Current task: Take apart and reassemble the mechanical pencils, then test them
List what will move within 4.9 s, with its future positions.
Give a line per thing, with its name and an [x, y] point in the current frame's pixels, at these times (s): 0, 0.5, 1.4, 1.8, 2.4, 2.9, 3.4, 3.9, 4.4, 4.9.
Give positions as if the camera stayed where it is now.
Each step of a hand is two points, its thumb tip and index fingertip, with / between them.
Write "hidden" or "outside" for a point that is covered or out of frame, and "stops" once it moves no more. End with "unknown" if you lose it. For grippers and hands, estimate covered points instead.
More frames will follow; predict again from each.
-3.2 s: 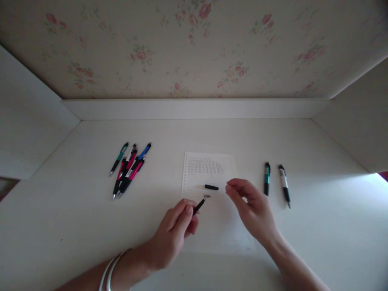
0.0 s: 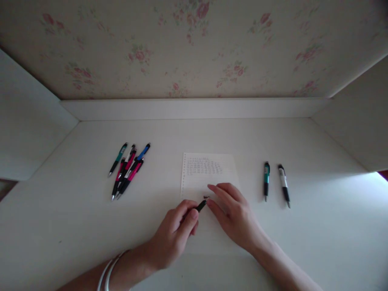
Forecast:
purple mechanical pencil: [190, 215] [190, 217] [192, 218] [192, 219] [192, 220] [192, 220] [193, 220] [195, 225] [203, 221] [204, 221]
black rubber grip sleeve: [201, 206] [205, 206] [206, 209] [206, 211] [206, 212] [206, 211] [206, 212] [206, 214] [212, 211] [212, 211]
silver cone tip: [206, 196] [217, 195] [215, 203] [215, 204] [215, 207] [214, 205] [214, 207] [215, 206] [220, 202] [221, 200]
left hand: [198, 209]/[200, 218] [201, 212]/[201, 222] [204, 214]/[204, 221] [204, 215]/[205, 222] [203, 216]/[201, 230] [203, 215]/[203, 226] [203, 215]/[203, 228] [204, 219]/[207, 236] [208, 224]/[198, 237] [208, 224]/[204, 243]
right hand: [212, 200]/[207, 188] [216, 196]/[215, 195] [213, 203]/[214, 203] [218, 204]/[217, 187] [213, 206]/[216, 189] [218, 204]/[214, 187] [213, 207]/[216, 189] [215, 209]/[204, 206] [217, 203]/[225, 210] [219, 202]/[210, 206]

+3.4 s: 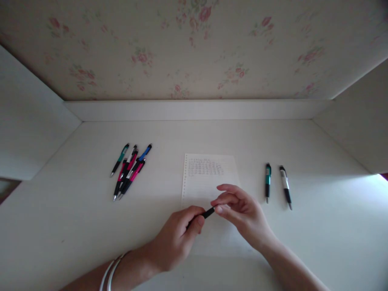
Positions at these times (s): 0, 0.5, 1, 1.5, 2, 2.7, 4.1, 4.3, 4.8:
purple mechanical pencil: [194, 221] [195, 226] [202, 225] [203, 225] [214, 222] [207, 215] [215, 175] stops
black rubber grip sleeve: [208, 213] [208, 215] [214, 212] [214, 211] [222, 203] [210, 194] [210, 181] stops
silver cone tip: [216, 208] [217, 207] [221, 203] [223, 201] [226, 190] [207, 183] [203, 181] stops
sheet of lined paper with writing: [212, 196] [212, 196] [212, 196] [212, 196] [212, 196] [212, 196] [221, 199] stops
left hand: [204, 216]/[204, 229] [205, 220]/[209, 238] [209, 226]/[199, 239] [209, 225]/[206, 244] [227, 279]/[227, 242] [216, 285]/[224, 239] [216, 240]/[216, 222] stops
right hand: [215, 208]/[217, 190] [217, 210]/[205, 207] [218, 204]/[226, 211] [221, 203]/[211, 207] [225, 190]/[219, 191] [212, 208]/[200, 196] [210, 175]/[209, 181] [211, 174]/[210, 180] [213, 174]/[211, 180]

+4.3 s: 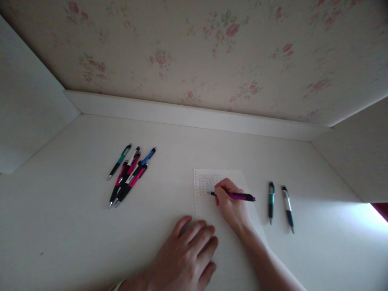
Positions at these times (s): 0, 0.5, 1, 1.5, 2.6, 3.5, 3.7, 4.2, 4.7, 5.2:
purple mechanical pencil: [235, 196] [236, 196] [238, 196] [223, 229] [228, 235] [279, 188] [274, 195] stops
black rubber grip sleeve: [215, 193] [216, 194] [217, 195] [224, 200] [230, 204] hidden hidden hidden [265, 201] [265, 201]
silver cone tip: [209, 192] [210, 193] [212, 194] [224, 189] [235, 195] hidden hidden hidden [263, 210] [263, 210]
pink mechanical pencil: [132, 183] [132, 183] [132, 183] [132, 183] [132, 183] [132, 183] [136, 180] [145, 176] [202, 217] [202, 221]
silver cone tip: [117, 204] [117, 204] [117, 204] [117, 204] [117, 204] hidden hidden hidden [191, 250] [198, 255]
black rubber grip sleeve: [124, 193] [124, 193] [124, 193] [124, 193] [124, 193] hidden hidden hidden [194, 240] [200, 243]
left hand: [220, 265]/[220, 243] [219, 263]/[219, 241] [220, 264]/[220, 242] [225, 278]/[221, 238] [215, 289]/[222, 240] [138, 180]/[131, 181] [136, 179]/[130, 178] [143, 180]/[144, 179] [207, 218]/[206, 212] [209, 225]/[210, 217]
right hand: [218, 188]/[216, 194] [219, 188]/[217, 194] [219, 188]/[218, 196] [213, 206]/[217, 211] [230, 215]/[220, 208] [266, 191]/[260, 190] [261, 192]/[255, 191] [243, 202]/[236, 199] [226, 214]/[222, 221] [213, 219]/[217, 240]

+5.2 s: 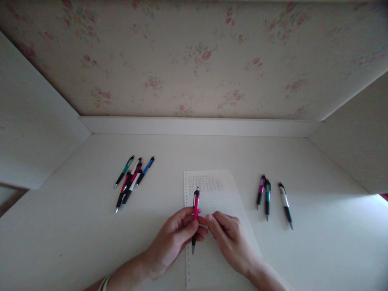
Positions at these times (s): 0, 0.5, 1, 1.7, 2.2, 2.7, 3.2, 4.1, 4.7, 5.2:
pink mechanical pencil: [196, 218] [191, 216] [189, 215] [186, 245] [184, 240] [184, 238] [183, 239] [193, 245] [194, 237] [197, 243]
silver cone tip: [193, 250] [204, 246] hidden hidden hidden hidden hidden hidden hidden hidden
black rubber grip sleeve: [194, 238] [199, 233] [202, 228] [204, 241] [205, 242] [205, 239] [205, 239] [211, 237] [205, 234] [208, 241]
left hand: [201, 221]/[204, 215] [197, 216]/[198, 215] [198, 220]/[193, 219] [204, 243]/[194, 262] [199, 236]/[189, 252] [200, 233]/[186, 251] [200, 234]/[187, 253] [215, 262]/[200, 257] [201, 242]/[202, 234] [202, 246]/[204, 251]
right hand: [206, 216]/[212, 236] [211, 215]/[214, 239] [201, 232]/[208, 248] [205, 238]/[221, 260] [204, 249]/[211, 260] [206, 246]/[211, 255] [209, 236]/[215, 256] [215, 215]/[227, 240] [210, 221]/[222, 243] [216, 227]/[218, 251]

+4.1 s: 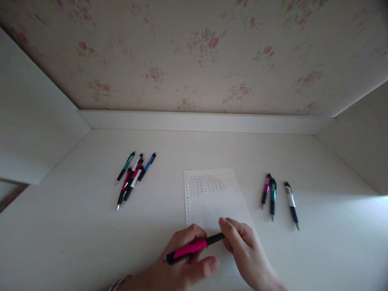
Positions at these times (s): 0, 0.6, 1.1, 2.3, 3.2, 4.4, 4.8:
pink mechanical pencil: [197, 246] [197, 238] [201, 244] [196, 237] [189, 226] [189, 230] [207, 247]
silver cone tip: hidden hidden hidden [218, 227] [212, 209] stops
black rubber grip sleeve: [215, 238] [211, 234] [214, 242] [211, 230] [202, 215] [222, 208] [223, 207]
black inner barrel tube: hidden hidden hidden hidden hidden [201, 216] [225, 234]
left hand: [220, 265]/[204, 258] [204, 243]/[205, 234] [205, 247]/[208, 251] [206, 231]/[195, 256] [197, 221]/[201, 223] [201, 226]/[205, 227] [210, 256]/[218, 242]
right hand: [220, 216]/[231, 241] [214, 221]/[226, 244] [220, 228]/[223, 253] [217, 224]/[218, 234] [220, 225]/[210, 212] [218, 217]/[221, 228] [210, 229]/[220, 261]

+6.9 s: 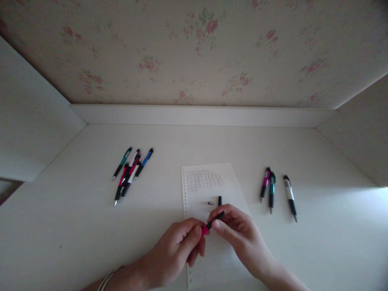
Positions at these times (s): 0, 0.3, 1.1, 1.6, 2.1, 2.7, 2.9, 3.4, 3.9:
black inner barrel tube: [216, 218] [215, 219] [215, 219] [216, 219] [223, 213] [245, 198] [233, 201] [221, 203] [221, 203]
left hand: [204, 224]/[202, 249] [203, 225]/[203, 249] [204, 224]/[202, 248] [204, 225]/[202, 249] [204, 226]/[210, 233] [202, 228]/[210, 227] [202, 226]/[209, 225] [200, 223]/[208, 222] [202, 227]/[207, 232]
right hand: [212, 222]/[212, 223] [214, 227]/[211, 215] [218, 222]/[216, 198] [216, 226]/[216, 201] [225, 214]/[227, 191] [245, 198]/[248, 183] [226, 199]/[228, 192] [225, 203]/[220, 204] [220, 215]/[213, 218]

